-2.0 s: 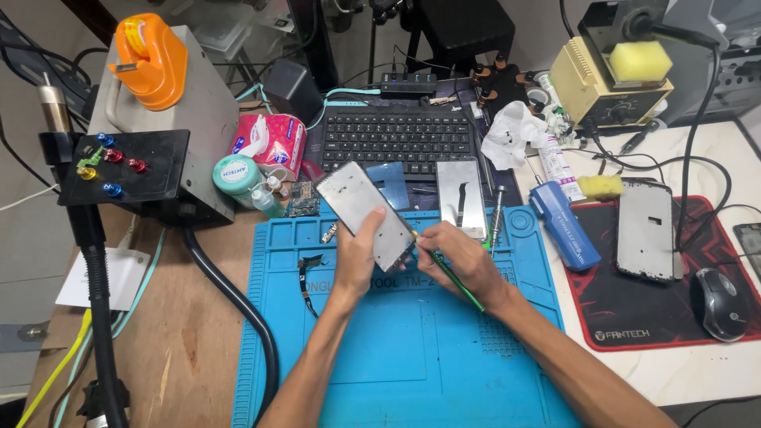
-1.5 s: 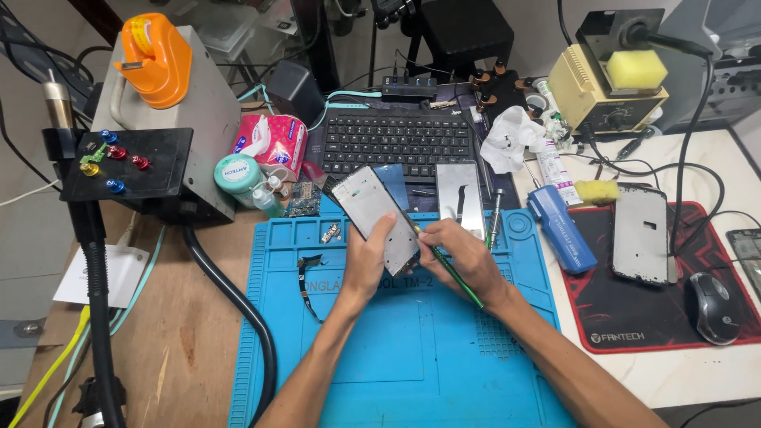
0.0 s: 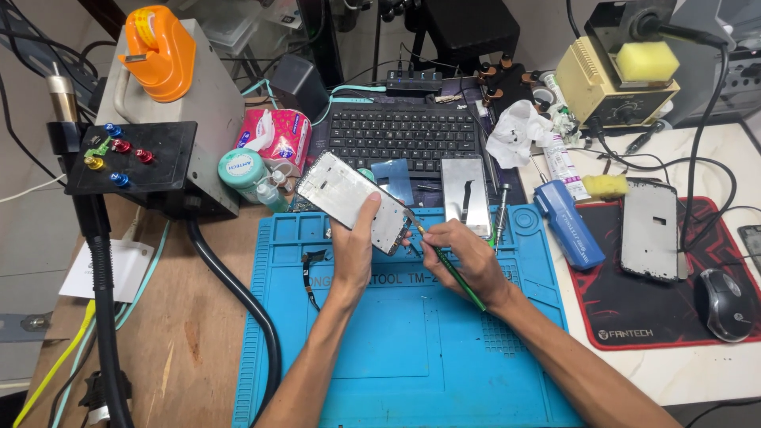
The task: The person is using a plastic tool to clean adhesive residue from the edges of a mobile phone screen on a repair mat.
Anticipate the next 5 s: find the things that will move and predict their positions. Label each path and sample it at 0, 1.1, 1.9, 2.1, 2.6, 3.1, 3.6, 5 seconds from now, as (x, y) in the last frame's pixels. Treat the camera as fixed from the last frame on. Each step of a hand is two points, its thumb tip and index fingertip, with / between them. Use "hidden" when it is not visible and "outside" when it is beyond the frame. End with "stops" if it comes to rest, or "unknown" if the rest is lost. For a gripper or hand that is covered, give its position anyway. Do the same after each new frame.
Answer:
silver phone screen frame: (354, 202) (371, 209) (374, 209) (389, 214) (413, 220) (416, 218) (410, 221) (434, 229)
green-handled scraper tool: (452, 269) (452, 267) (452, 267) (463, 252) (471, 251) (463, 255) (461, 256) (461, 264)
left hand: (382, 193)/(371, 191) (405, 205)/(392, 202) (407, 207)/(398, 204) (414, 214)/(414, 208) (427, 226)/(437, 228) (428, 227)/(436, 224) (427, 229)/(436, 244) (433, 241)/(437, 227)
right hand: (421, 244)/(422, 241) (420, 241)/(423, 246) (424, 246)/(427, 242) (438, 221)/(432, 209) (435, 223)/(431, 217) (436, 226)/(433, 222) (437, 226)/(435, 225) (439, 233)/(441, 229)

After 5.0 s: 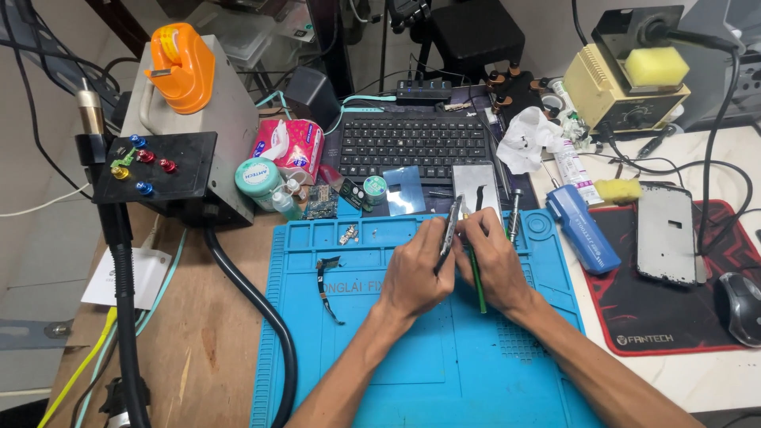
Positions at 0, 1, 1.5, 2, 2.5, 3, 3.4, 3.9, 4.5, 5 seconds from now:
silver phone screen frame: (448, 233) (465, 251) (427, 234) (402, 215) (389, 213) (388, 213) (386, 215) (383, 213) (382, 213) (396, 224)
left hand: (447, 246)/(451, 232) (453, 264)/(463, 238) (434, 233)/(440, 223) (418, 219)/(426, 222) (410, 209)/(414, 204) (412, 207)/(411, 192) (408, 206)/(408, 192) (412, 203)/(404, 187) (410, 200)/(409, 185) (426, 214)/(420, 199)
right hand: (452, 238)/(454, 234) (460, 251)/(464, 242) (466, 241)/(463, 248) (451, 230)/(455, 241) (444, 232)/(453, 241) (440, 257)/(439, 244) (435, 253)/(437, 244) (439, 252)/(440, 244) (442, 254)/(443, 249) (442, 256)/(447, 255)

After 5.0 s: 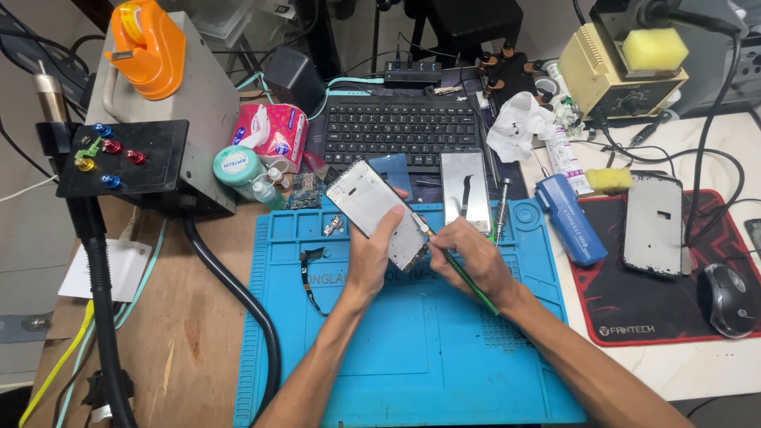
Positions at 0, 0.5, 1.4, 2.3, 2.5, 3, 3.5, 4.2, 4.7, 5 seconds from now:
left hand: (407, 205)/(402, 189) (412, 207)/(412, 194) (404, 198)/(413, 195) (386, 199)/(388, 192) (389, 198)/(390, 193) (401, 204)/(409, 197) (386, 200)/(393, 190) (398, 206)/(408, 195) (400, 206)/(408, 194) (383, 201)/(392, 190)

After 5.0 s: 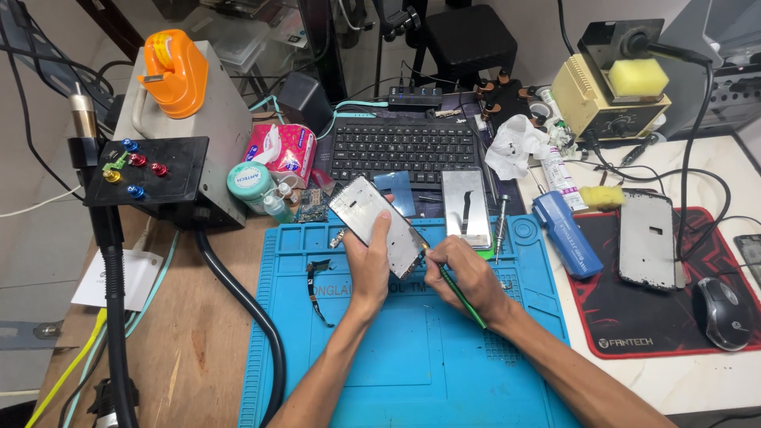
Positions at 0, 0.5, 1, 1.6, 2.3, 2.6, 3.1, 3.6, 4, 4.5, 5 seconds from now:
left hand: (388, 213)/(396, 203) (395, 215)/(405, 207) (406, 216)/(416, 205) (396, 211)/(405, 207) (405, 217)/(416, 206) (405, 218)/(414, 206) (407, 215)/(415, 201) (402, 213)/(409, 203) (391, 210)/(397, 204) (399, 215)/(407, 204) (400, 214)/(409, 203)

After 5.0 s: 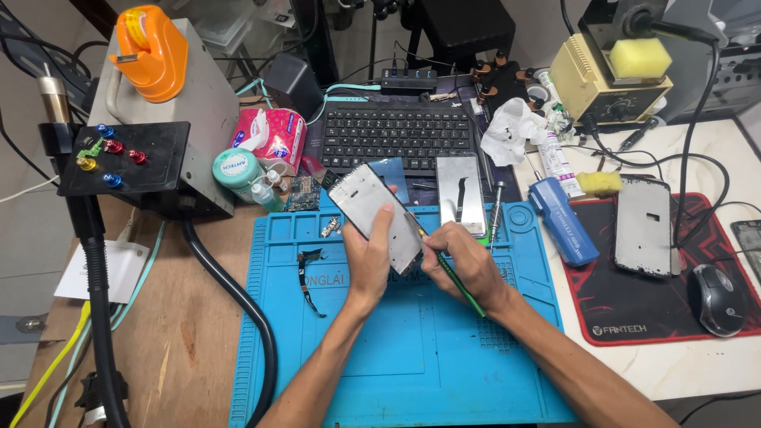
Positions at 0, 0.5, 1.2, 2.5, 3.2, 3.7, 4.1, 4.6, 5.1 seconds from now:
left hand: (391, 202)/(400, 191) (382, 202)/(390, 192) (402, 208)/(411, 195) (402, 207)/(412, 196) (387, 202)/(398, 195) (403, 211)/(414, 202) (393, 204)/(403, 194) stops

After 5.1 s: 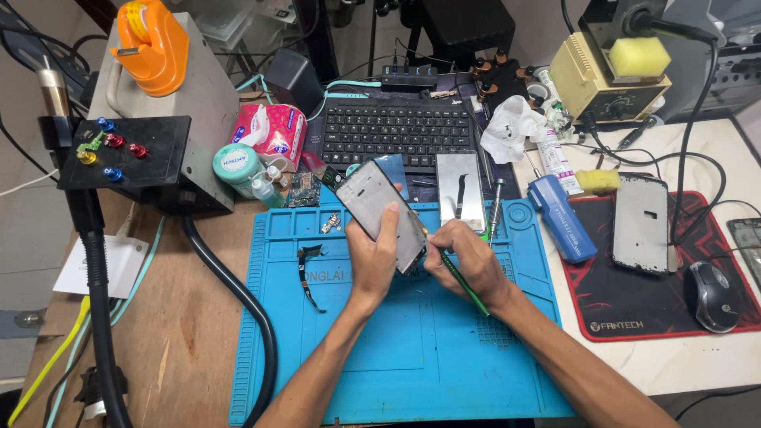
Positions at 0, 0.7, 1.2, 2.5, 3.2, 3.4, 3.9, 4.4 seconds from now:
silver phone screen frame: (380, 216) (378, 216) (384, 218) (415, 228) (431, 215) (431, 213) (417, 187) (394, 198)
green-handled scraper tool: (455, 271) (456, 273) (454, 268) (472, 253) (467, 249) (465, 255) (447, 230) (432, 221)
left hand: (395, 204)/(406, 191) (394, 200)/(404, 190) (403, 206)/(411, 191) (431, 225)/(436, 220) (436, 239)/(437, 190) (440, 244)/(436, 196) (416, 193)/(426, 181) (380, 176)/(420, 190)
right hand: (422, 242)/(430, 242) (423, 243)/(430, 243) (422, 241)/(427, 241) (436, 227)/(440, 211) (438, 224)/(435, 223) (436, 225)/(436, 225) (424, 202)/(428, 199) (408, 196)/(408, 197)

